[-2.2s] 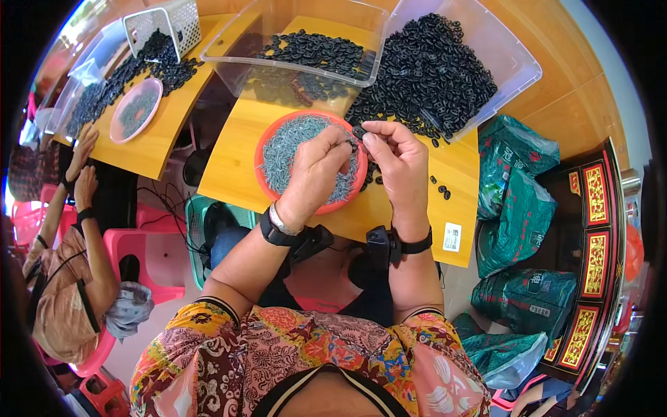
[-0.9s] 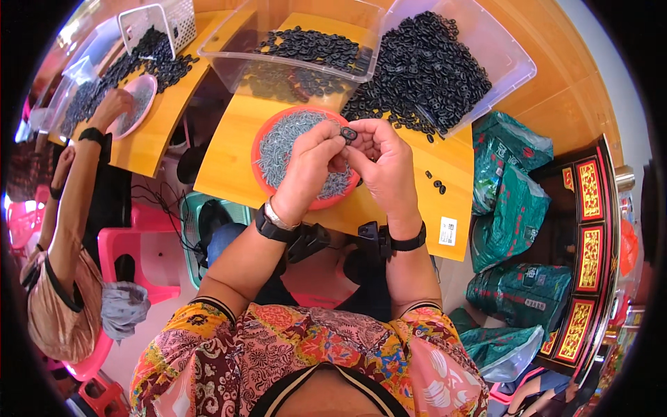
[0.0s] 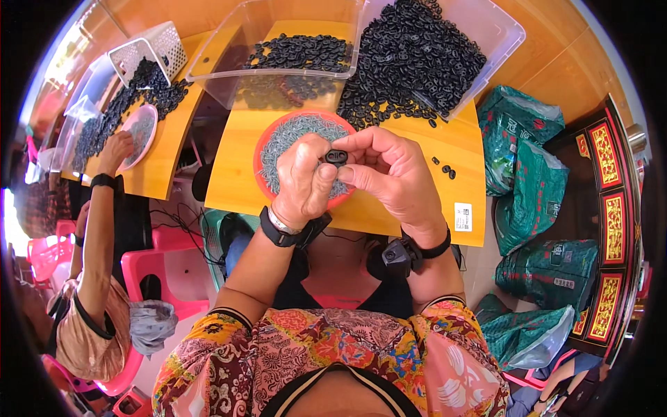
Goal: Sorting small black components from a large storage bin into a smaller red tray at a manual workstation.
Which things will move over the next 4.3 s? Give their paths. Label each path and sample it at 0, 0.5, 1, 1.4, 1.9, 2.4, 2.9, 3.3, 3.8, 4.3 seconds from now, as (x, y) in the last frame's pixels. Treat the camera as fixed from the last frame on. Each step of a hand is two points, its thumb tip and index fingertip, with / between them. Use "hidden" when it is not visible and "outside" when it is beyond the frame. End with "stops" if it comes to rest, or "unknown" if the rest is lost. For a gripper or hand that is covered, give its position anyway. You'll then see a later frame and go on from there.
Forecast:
black oval plastic component: (336, 156) (337, 162) (325, 29) hidden hidden hidden hidden hidden hidden hidden
small black plastic component: (436, 161) (436, 161) (436, 161) (436, 161) (436, 161) (436, 161) (435, 159) (429, 157) (399, 150) (343, 139)
left hand: (337, 164)/(332, 152) (331, 165)/(329, 163) (260, 114)/(269, 121) (260, 109)/(269, 119) (287, 114)/(291, 126) (297, 118)/(299, 130) (296, 119)/(300, 132) (300, 121)/(302, 133) (313, 129)/(314, 139) (342, 144)/(346, 154)
right hand: (342, 172)/(338, 150) (340, 172)/(337, 156) (350, 21)/(351, 10) (397, 132)/(398, 125) (373, 146)/(378, 143) (327, 160)/(331, 161) (440, 164)/(445, 156) (434, 160)/(437, 156) (389, 136)/(387, 128) (352, 141)/(350, 134)

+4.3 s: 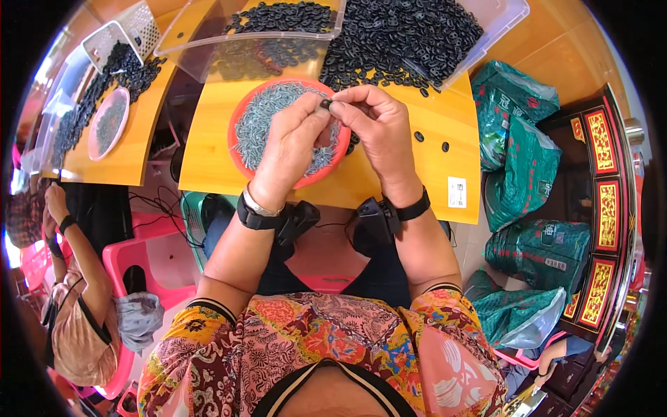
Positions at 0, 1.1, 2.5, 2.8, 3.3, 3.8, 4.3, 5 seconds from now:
small black plastic component: (326, 104) (277, 90) (314, 111) (316, 111) (324, 116) stops
thin metal pin: hidden hidden (328, 99) (342, 101) (330, 108) (328, 107) (325, 109) (328, 104)
left hand: (325, 112)/(329, 122) (279, 94)/(283, 104) (311, 112)/(313, 121) (316, 114)/(311, 126) (318, 122)/(314, 129) (316, 121)/(314, 128) (319, 117)/(318, 126) (318, 116)/(317, 123)
right hand: (336, 108)/(334, 100) (311, 113)/(307, 112) (335, 97)/(332, 104) (348, 101)/(345, 105) (336, 108)/(337, 115) (333, 108)/(335, 112) stops

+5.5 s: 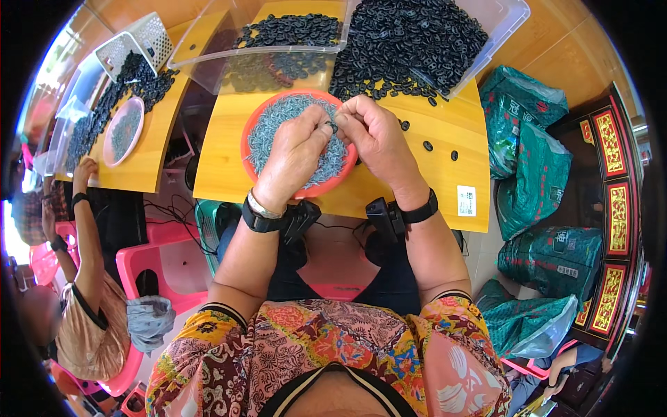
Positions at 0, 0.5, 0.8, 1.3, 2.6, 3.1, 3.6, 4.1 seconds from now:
right hand: (339, 117)/(340, 121) (338, 120)/(341, 121) (344, 115)/(337, 117) (342, 119)/(336, 117) (352, 116)/(351, 122) (345, 124)/(348, 131) stops

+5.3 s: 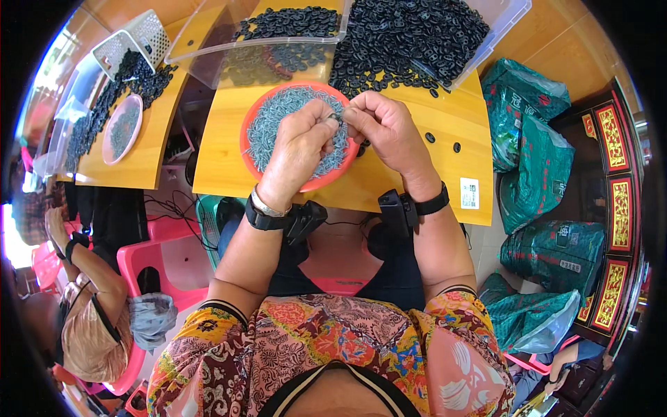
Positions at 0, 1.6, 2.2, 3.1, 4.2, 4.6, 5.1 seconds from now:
right hand: (346, 112)/(346, 122) (343, 113)/(339, 115) (334, 127)/(334, 118) (354, 106)/(345, 101) (345, 115)/(345, 122) stops

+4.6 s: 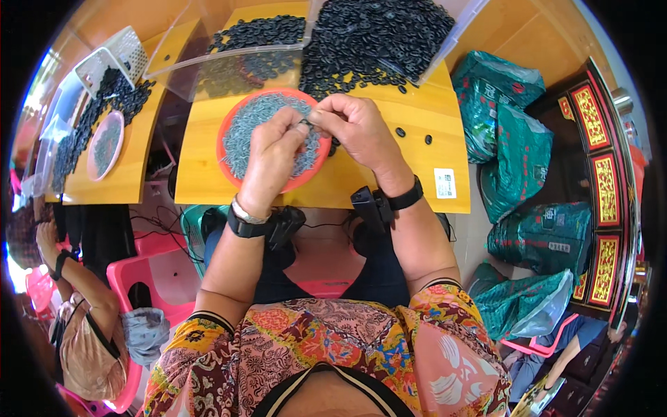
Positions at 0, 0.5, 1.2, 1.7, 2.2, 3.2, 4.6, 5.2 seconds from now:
small black plastic component: (306, 123) (303, 125) (305, 126) (307, 124) (308, 123) (305, 123) (281, 112) (257, 103)
left hand: (302, 129)/(302, 136) (301, 128)/(301, 138) (302, 130)/(302, 140) (303, 128)/(305, 137) (305, 127)/(307, 136) (302, 126)/(306, 135) (280, 114)/(283, 122) (257, 105)/(264, 111)
right hand: (313, 116)/(313, 123) (310, 120)/(312, 124) (312, 124)/(306, 124) (315, 121)/(308, 120) (318, 118)/(312, 118) (312, 116)/(309, 119) (397, 115)/(405, 113) (372, 114)/(375, 108)

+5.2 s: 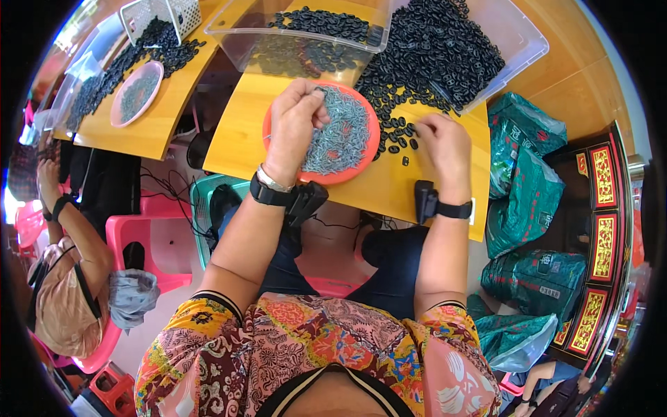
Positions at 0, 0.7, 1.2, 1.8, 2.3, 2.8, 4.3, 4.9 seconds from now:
small black plastic component: (319, 91) (313, 89) (316, 90) (322, 94) (316, 90) (316, 89) (347, 112) (357, 124)
left hand: (318, 93)/(323, 101) (311, 90)/(316, 97) (314, 93)/(318, 100) (319, 96)/(323, 104) (313, 92)/(318, 99) (313, 91)/(318, 99) (343, 114)/(344, 123) (352, 128)/(347, 132)
right hand: (416, 130)/(420, 126) (335, 128)/(334, 124) (343, 126)/(341, 119) (351, 119)/(345, 118) (338, 144)/(336, 139) (328, 148)/(331, 144) (364, 116)/(360, 116) (370, 122)/(371, 120)

